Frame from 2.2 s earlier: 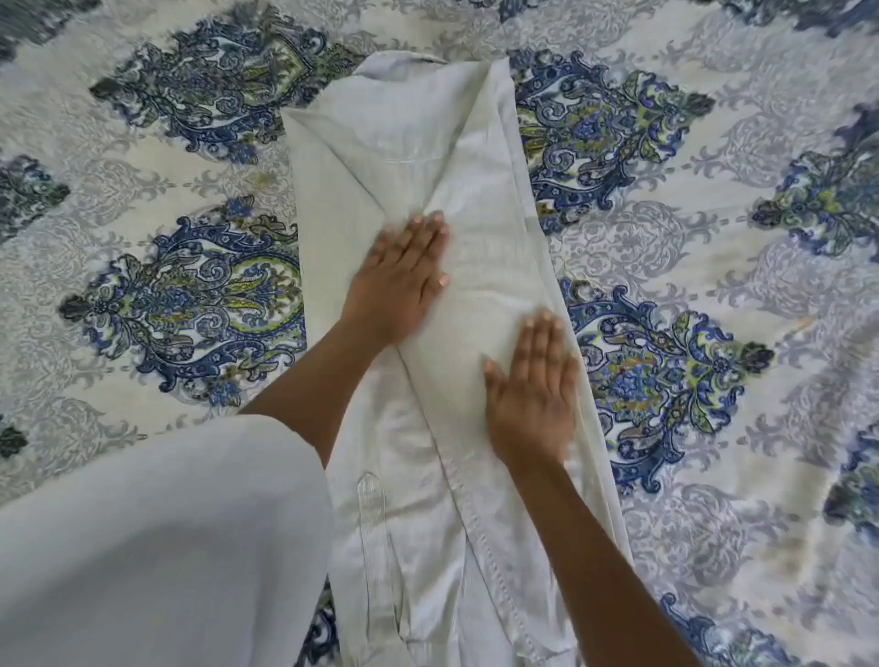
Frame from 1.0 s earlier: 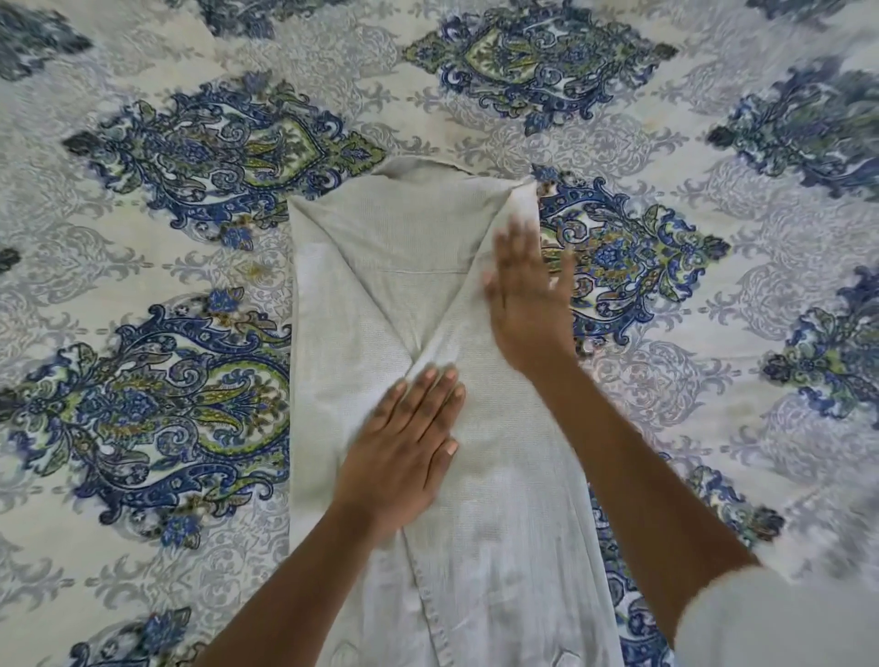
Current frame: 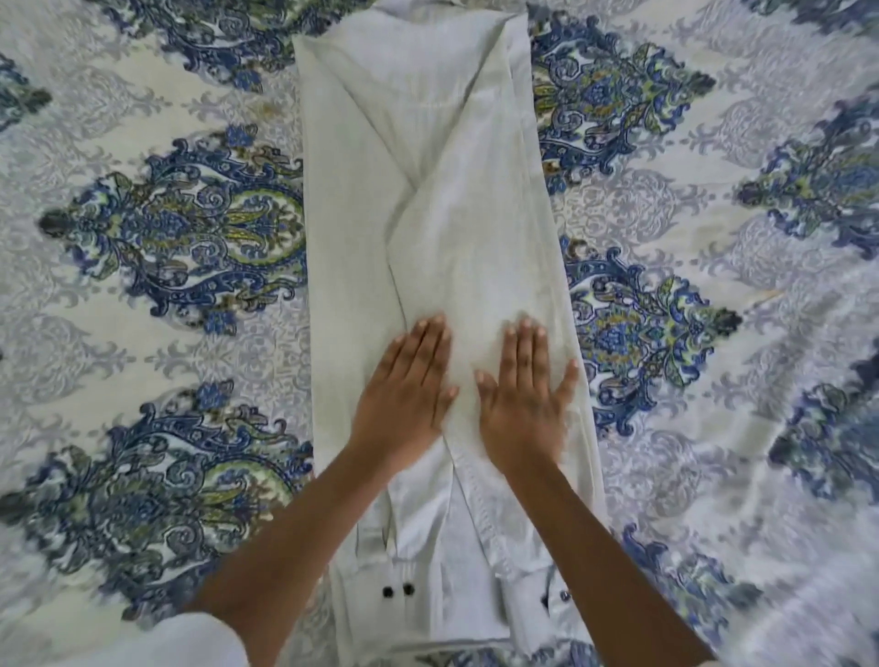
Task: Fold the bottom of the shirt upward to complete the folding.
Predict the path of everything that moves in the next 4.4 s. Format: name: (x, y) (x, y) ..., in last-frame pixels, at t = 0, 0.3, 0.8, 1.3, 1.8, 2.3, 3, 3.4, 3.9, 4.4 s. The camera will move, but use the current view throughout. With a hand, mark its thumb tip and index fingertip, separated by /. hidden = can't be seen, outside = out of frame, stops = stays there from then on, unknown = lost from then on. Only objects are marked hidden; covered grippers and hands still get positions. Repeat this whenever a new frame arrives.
off-white button-up shirt: (446, 303) (446, 303) (446, 303) (446, 303) (446, 303) (440, 286) (435, 223) (435, 236) (436, 235) (431, 229)
left hand: (453, 381)/(438, 329) (465, 425)/(452, 366) (467, 625)/(460, 550) (321, 533)/(375, 481) (331, 514)/(376, 482) (343, 412)/(365, 414) (339, 306)/(347, 297) (347, 336)/(354, 339) (331, 274)/(331, 278) (364, 294)/(343, 261)
right hand: (488, 370)/(519, 333) (513, 433)/(551, 399) (543, 592)/(549, 537) (614, 495)/(536, 474) (621, 477)/(561, 460) (575, 421)/(526, 399) (540, 280)/(534, 285) (543, 335)/(545, 337) (538, 238)/(537, 261) (533, 258)/(551, 244)

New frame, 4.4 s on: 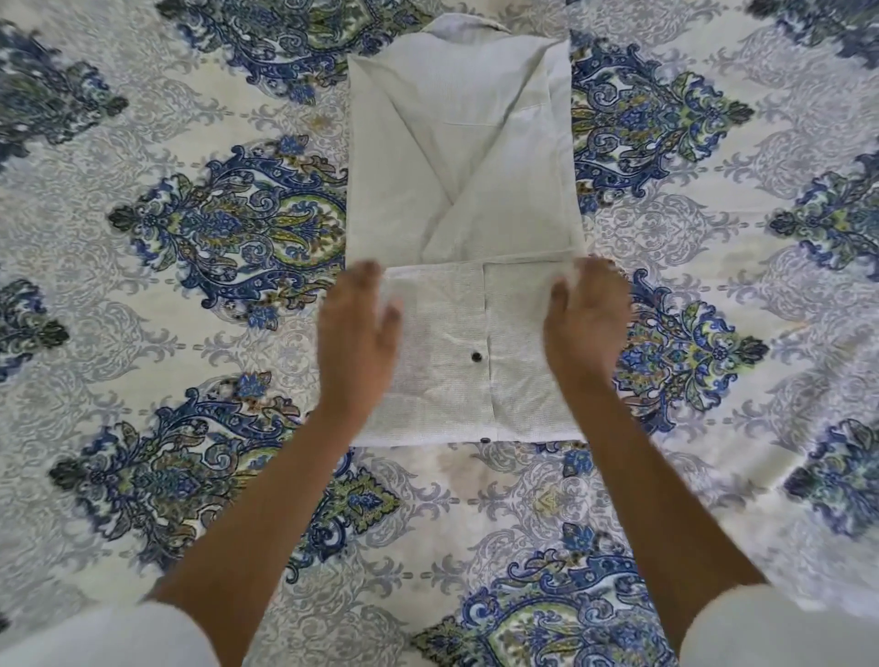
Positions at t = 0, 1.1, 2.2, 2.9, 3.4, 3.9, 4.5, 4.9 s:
off-white button-up shirt: (464, 241) (469, 243) (469, 243) (469, 249) (473, 236) (463, 111) (463, 119) (462, 121)
left hand: (399, 298)/(380, 266) (406, 375)/(381, 324) (478, 352)/(467, 301) (302, 356)/(354, 289) (386, 261)/(397, 249) (377, 134)/(384, 130) (363, 198)/(362, 190) (360, 125)/(346, 141)
right hand: (560, 274)/(578, 261) (442, 307)/(457, 267) (517, 306)/(527, 262) (617, 351)/(600, 288) (559, 287)/(543, 278) (544, 112)/(538, 127) (567, 196)/(569, 175) (585, 130)/(594, 158)

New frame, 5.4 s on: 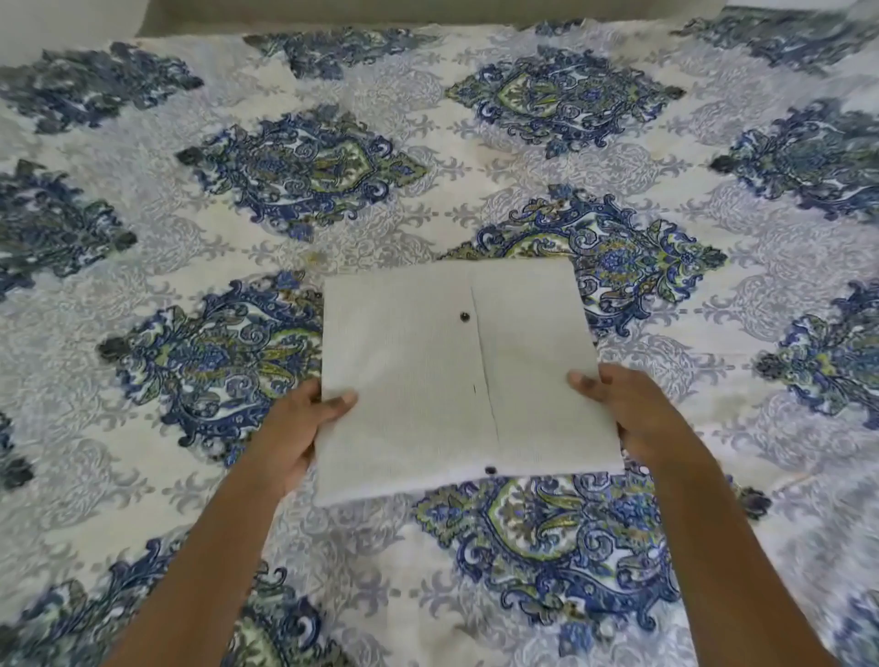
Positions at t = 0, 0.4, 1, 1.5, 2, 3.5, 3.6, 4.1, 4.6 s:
off-white button-up shirt: (464, 378) (458, 402) (458, 402) (458, 402) (462, 402) (452, 530) (444, 525) (439, 523) (442, 625)
left hand: (357, 399)/(359, 386) (449, 348)/(438, 294) (420, 338)/(407, 291) (398, 451)/(374, 396) (344, 394)/(330, 387) (366, 630)/(355, 593) (401, 626)/(370, 587) (358, 610)/(342, 571) outside
right hand: (566, 377)/(563, 380) (480, 341)/(478, 300) (521, 331)/(534, 293) (534, 437)/(563, 394) (558, 367)/(565, 378) (496, 462)/(497, 445) (510, 420)/(527, 378) (508, 431)/(523, 404) (556, 623)/(556, 585)

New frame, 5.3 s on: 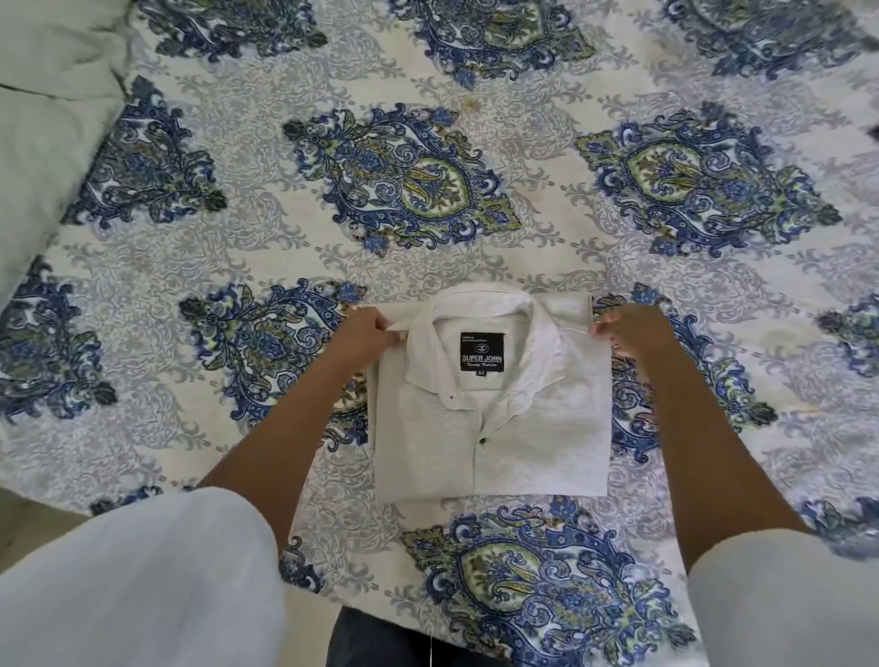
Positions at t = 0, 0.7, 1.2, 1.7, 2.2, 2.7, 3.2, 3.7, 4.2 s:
off-white button-up shirt: (488, 396) (485, 384) (477, 383) (488, 391) outside hidden hidden hidden hidden
left hand: (406, 332)/(390, 334) (374, 300)/(377, 294) (407, 361)/(371, 319) (404, 397)/(395, 377) (647, 547)/(672, 528) unknown
right hand: (592, 327)/(596, 329) (588, 297)/(591, 291) (558, 345)/(583, 311) (569, 386)/(569, 371) outside unknown

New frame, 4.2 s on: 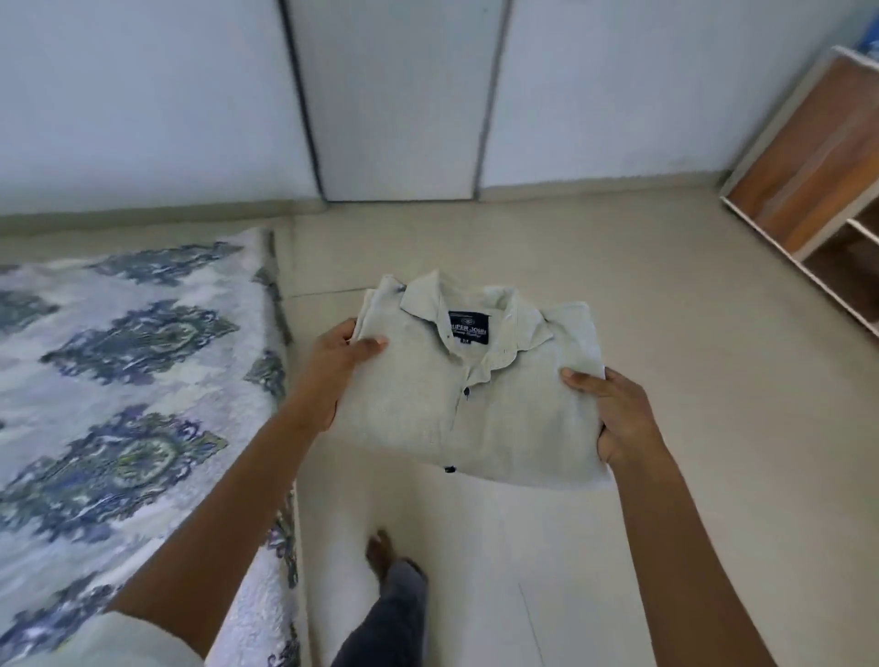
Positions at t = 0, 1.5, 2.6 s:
off-white button-up shirt: (470, 385) (191, 252) (208, 276)
left hand: (384, 339)/(388, 328) (173, 286)/(165, 276) (170, 315)/(166, 319)
right hand: (556, 374)/(563, 364) (201, 227)/(204, 228) (177, 248)/(183, 250)

